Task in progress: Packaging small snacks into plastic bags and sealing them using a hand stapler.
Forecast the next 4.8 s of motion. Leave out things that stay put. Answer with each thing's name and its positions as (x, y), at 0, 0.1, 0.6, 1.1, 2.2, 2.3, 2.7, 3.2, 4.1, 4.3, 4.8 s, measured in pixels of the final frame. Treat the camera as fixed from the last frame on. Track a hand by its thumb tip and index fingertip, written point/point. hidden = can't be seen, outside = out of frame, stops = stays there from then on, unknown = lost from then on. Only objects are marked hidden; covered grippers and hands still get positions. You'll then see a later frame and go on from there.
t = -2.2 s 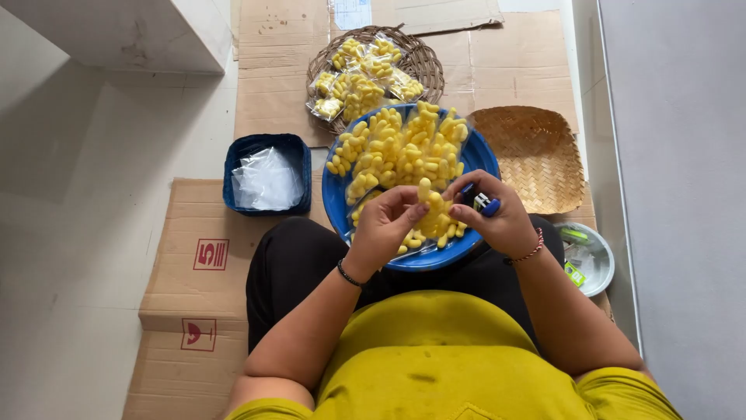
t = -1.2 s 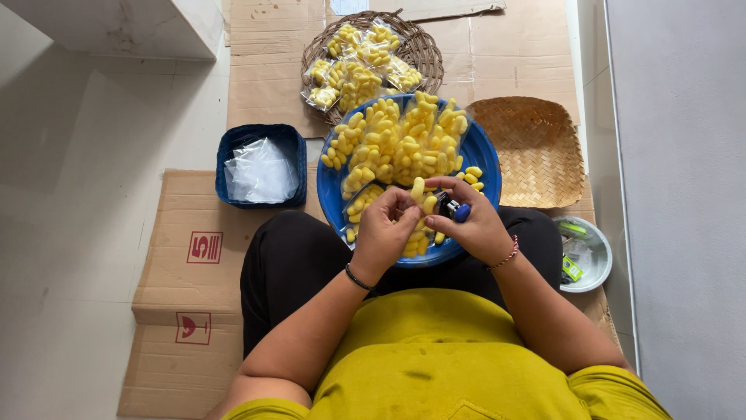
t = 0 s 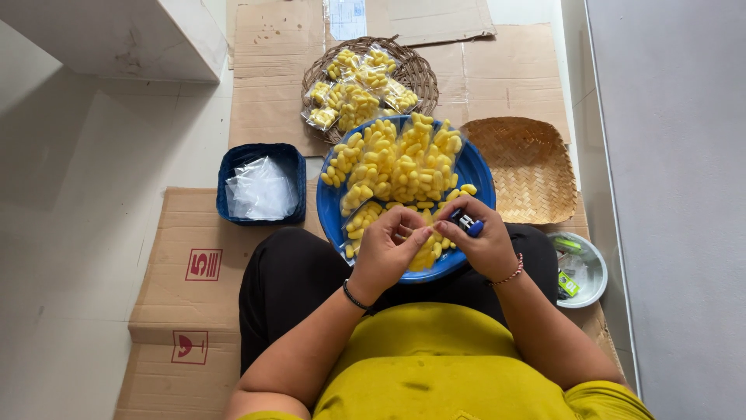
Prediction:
blue hand stapler: (467, 224) (472, 225) (484, 230) (473, 229) (536, 246) (536, 237) (510, 205) (476, 211) (474, 216) (474, 214) (472, 224)
small bag of yellow snacks: (427, 243) (428, 242) (438, 236) (432, 237) (414, 218) (415, 215) (414, 200) (425, 219) (430, 220) stops
left hand: (431, 231)/(425, 227) (439, 236)/(429, 210) (439, 224)/(442, 221) (437, 229)/(434, 215) (426, 208)/(422, 199) (426, 204)/(423, 194) (434, 190)/(432, 178) (447, 206)/(446, 195) (447, 207)/(452, 200) (446, 209)/(455, 198) (451, 246)/(460, 196)
right hand: (434, 228)/(437, 218) (439, 229)/(441, 219) (452, 228)/(455, 222) (445, 227)/(446, 224) (544, 261)/(519, 233) (560, 243)/(526, 221) (487, 229)/(496, 171) (454, 230)/(479, 191) (467, 230)/(483, 203) (465, 227)/(483, 203) (469, 233)/(484, 208)

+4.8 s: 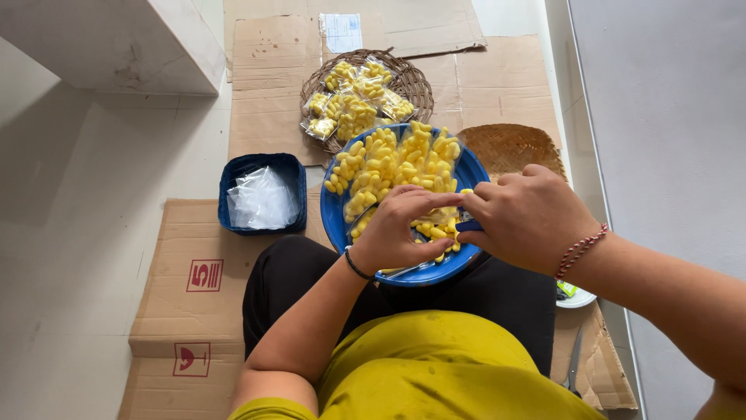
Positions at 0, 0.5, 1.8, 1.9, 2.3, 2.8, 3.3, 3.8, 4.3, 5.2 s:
blue hand stapler: (472, 224) (463, 224) (479, 213) (478, 213) (479, 216) (475, 220) (468, 232) (467, 241) stops
small bag of yellow snacks: (436, 222) (434, 220) (437, 220) (438, 221) (443, 227) (436, 219) (439, 230) (441, 239) stops
left hand: (452, 245)/(461, 195) (459, 242)/(457, 205) (447, 206)/(447, 201) (448, 207)/(448, 202) (451, 211)/(452, 208) (450, 223)/(455, 202) (456, 254)/(454, 217) (457, 260)/(453, 228) (457, 259)/(453, 230) (463, 253)/(455, 226)
right hand: (470, 232)/(484, 208) (464, 230)/(478, 210) (462, 230)/(476, 192) (462, 232)/(476, 195) (464, 237)/(479, 203) (460, 236)/(473, 209) (455, 245)/(468, 219) (456, 254)/(462, 225) (458, 256)/(464, 230) (460, 250)/(468, 227)

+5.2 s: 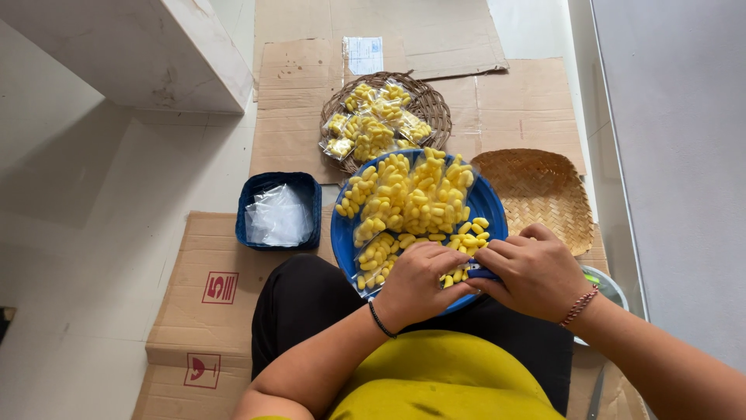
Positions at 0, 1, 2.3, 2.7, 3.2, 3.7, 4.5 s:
blue hand stapler: (483, 272) (505, 257) (516, 266) (500, 262) (500, 263) (502, 275) (579, 237)
small bag of yellow snacks: (455, 273) (460, 252) (461, 251) (456, 256) (455, 254) (463, 250) (531, 225)
left hand: (476, 286)/(469, 258) (454, 259)/(458, 240) (460, 263)/(459, 249) (461, 265)/(456, 253) (459, 263)/(452, 260) (475, 274)/(466, 237) (443, 245)/(422, 198)
right hand: (473, 282)/(482, 258) (479, 288)/(487, 238) (476, 261)/(486, 246) (462, 268)/(473, 249) (464, 270)/(473, 254) (463, 266)/(471, 252) (531, 237)/(546, 225)

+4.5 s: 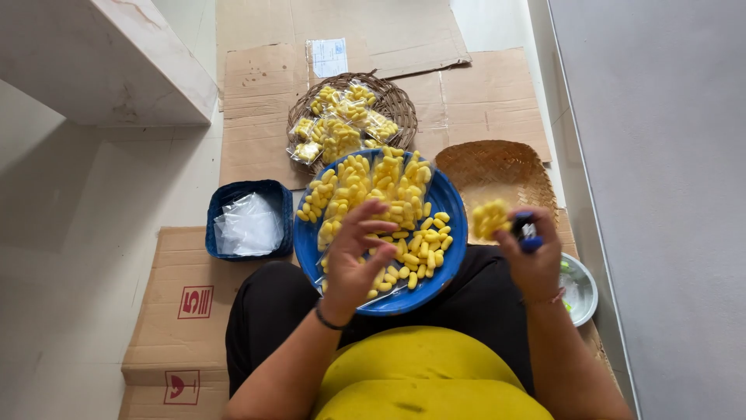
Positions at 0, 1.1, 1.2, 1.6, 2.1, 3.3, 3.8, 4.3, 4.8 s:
blue hand stapler: (526, 231) (383, 219) (374, 219) (368, 241) (374, 256) (357, 267) stops
small bag of yellow snacks: (491, 219) (483, 194) stops
small bag of yellow snacks: hidden hidden hidden (395, 205) (395, 205) (395, 205) (391, 257) stops
left hand: (400, 247)/(378, 201) (280, 244)/(282, 227) (280, 245)/(283, 228) (314, 247)/(314, 233) (317, 248)/(317, 236) (349, 261)/(342, 241) (398, 268)/(388, 246) (397, 264)/(391, 251) (392, 261)/(388, 250)
right hand: (490, 232)/(505, 218) (416, 207)/(414, 196) (417, 211)/(406, 195) (398, 242)/(400, 214) (395, 266)/(399, 229) (422, 216)/(421, 220) (400, 263)/(400, 234) (403, 260)/(403, 245) (401, 266)/(405, 257)

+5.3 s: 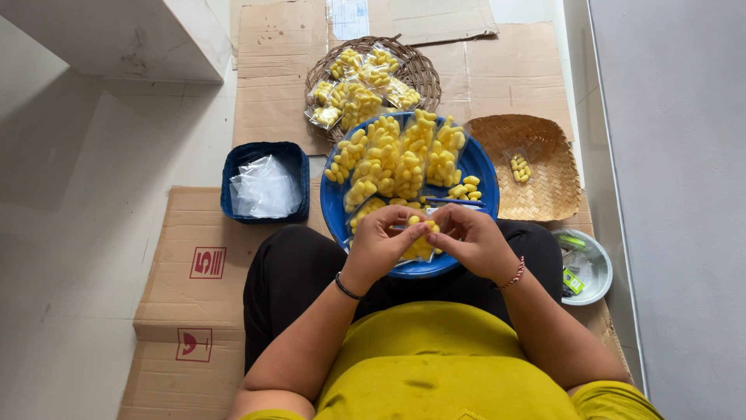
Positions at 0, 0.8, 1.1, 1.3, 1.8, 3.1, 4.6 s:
blue hand stapler: (455, 204) (455, 204) (455, 204) (455, 204) (441, 214) (473, 221) (491, 204)
small bag of yellow snacks: (421, 236) (423, 239) (424, 241) (418, 241) (398, 237) (423, 219) (432, 221)
left hand: (429, 229)/(425, 216) (416, 220)/(424, 220) (425, 232)/(427, 219) (436, 247)/(432, 229) (418, 234)/(414, 228) (437, 215)/(434, 209) (452, 226)/(449, 210)
right hand: (430, 239)/(432, 228) (439, 230)/(435, 221) (437, 229)/(436, 225) (434, 235)/(431, 231) (430, 229)/(433, 195) (456, 237)/(461, 194) (462, 216)/(466, 180)

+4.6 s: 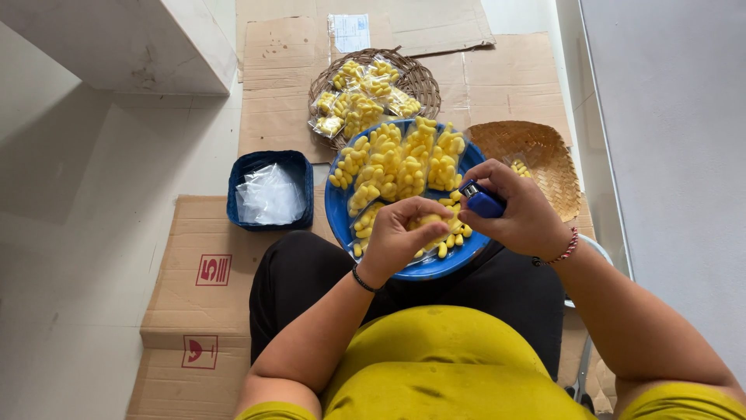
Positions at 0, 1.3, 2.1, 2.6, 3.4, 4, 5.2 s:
blue hand stapler: (481, 201) (467, 234) (468, 219) (514, 198) (499, 206) (501, 235) (489, 263)
small bag of yellow snacks: (430, 223) (433, 227) (431, 218) (420, 172) (457, 158) stops
left hand: (451, 227)/(447, 212) (450, 225)/(452, 214) (455, 231)/(452, 203) (429, 180)/(419, 147) (458, 171)/(491, 185) (498, 192)/(517, 230) (490, 220)/(509, 259)
right hand: (461, 218)/(463, 183) (469, 238)/(476, 215) (457, 236)/(473, 205) (501, 210)/(496, 197) (505, 260)/(517, 249) (573, 268)/(569, 266) (534, 262)/(536, 254)

